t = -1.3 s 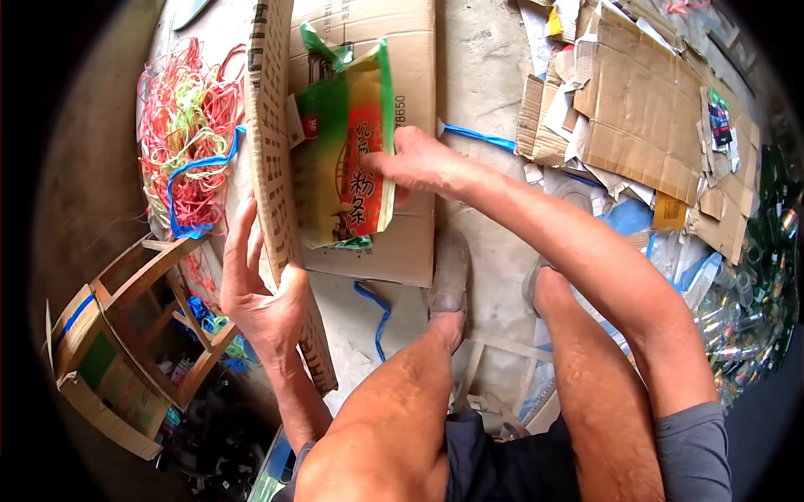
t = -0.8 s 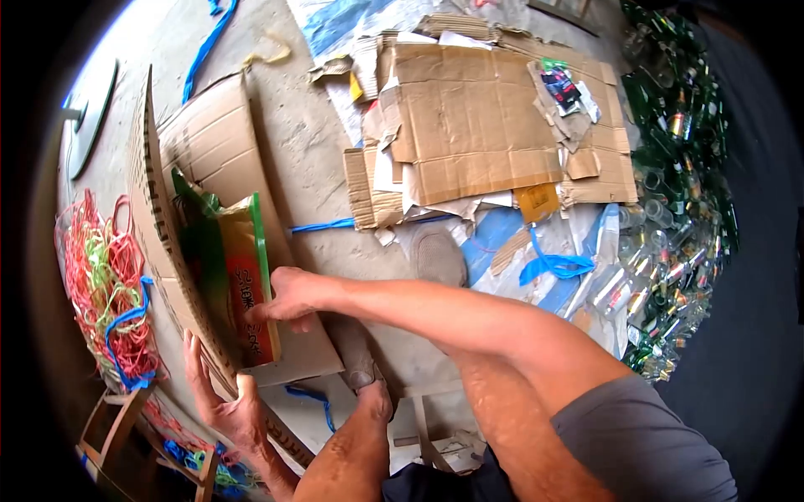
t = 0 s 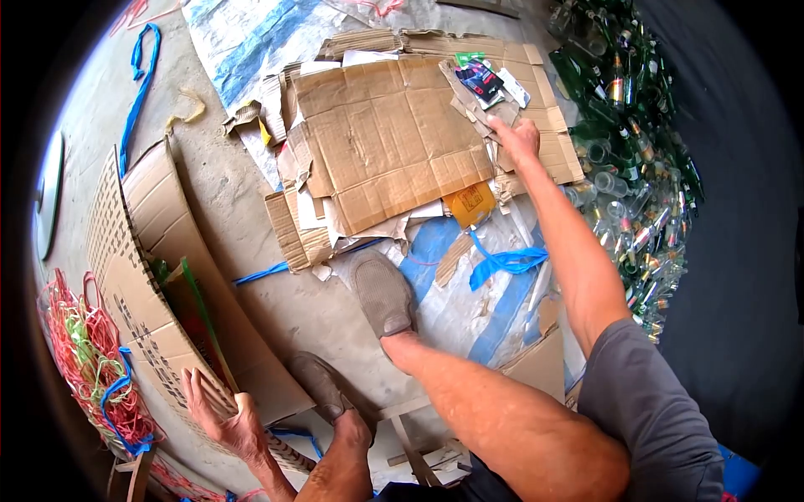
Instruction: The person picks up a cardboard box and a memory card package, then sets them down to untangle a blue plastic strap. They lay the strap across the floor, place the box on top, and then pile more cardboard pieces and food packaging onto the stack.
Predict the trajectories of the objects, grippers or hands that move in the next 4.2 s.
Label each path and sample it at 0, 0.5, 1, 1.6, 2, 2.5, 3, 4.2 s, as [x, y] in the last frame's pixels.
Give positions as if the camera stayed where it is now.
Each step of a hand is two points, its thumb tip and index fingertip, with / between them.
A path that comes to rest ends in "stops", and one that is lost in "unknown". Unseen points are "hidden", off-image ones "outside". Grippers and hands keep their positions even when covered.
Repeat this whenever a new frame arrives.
large folded cardboard box: [163, 295] [164, 288] [167, 284] [165, 287] [164, 288] [161, 289] [162, 287] [144, 342]
bunch of cardboard scraps with memory card package: [479, 90] [476, 89] [471, 83] [465, 78] [462, 83] [463, 99] [464, 120] [178, 285]
corrugated cardboard strip: [457, 90] [456, 88] [449, 87] [438, 79] [429, 81] [429, 82] [421, 85] [421, 85]
right hand: [489, 121]/[517, 124] [481, 114]/[508, 116] [482, 103]/[495, 101] [480, 85]/[482, 88] [476, 90]/[476, 87] [484, 109]/[481, 101] [494, 133]/[489, 118] [206, 286]/[214, 264]

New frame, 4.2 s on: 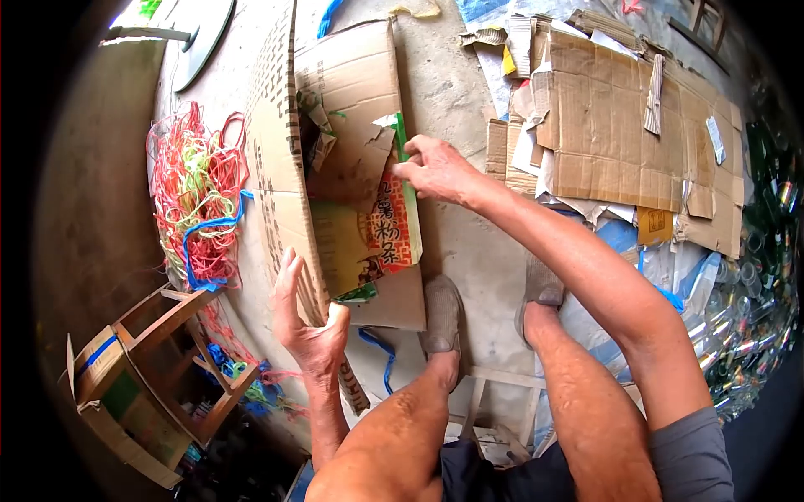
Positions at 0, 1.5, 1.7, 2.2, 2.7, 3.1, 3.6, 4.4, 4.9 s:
large folded cardboard box: [299, 188] [350, 148] [356, 145] [375, 157] [367, 148] [359, 146] [352, 141] [355, 140] [358, 135]
left hand: [329, 305]/[298, 258] [369, 286]/[356, 240] [372, 284]/[361, 236] [381, 281]/[369, 238] [375, 281]/[365, 237] [379, 282]/[369, 235] [378, 281]/[370, 232] [383, 280]/[374, 232] [386, 276]/[377, 228]
right hand: [397, 168]/[410, 153] [697, 171]/[712, 173] [703, 186]/[721, 191] [693, 195]/[703, 196] [717, 188]/[728, 180] [717, 166]/[724, 155] [711, 163]/[721, 155] stops

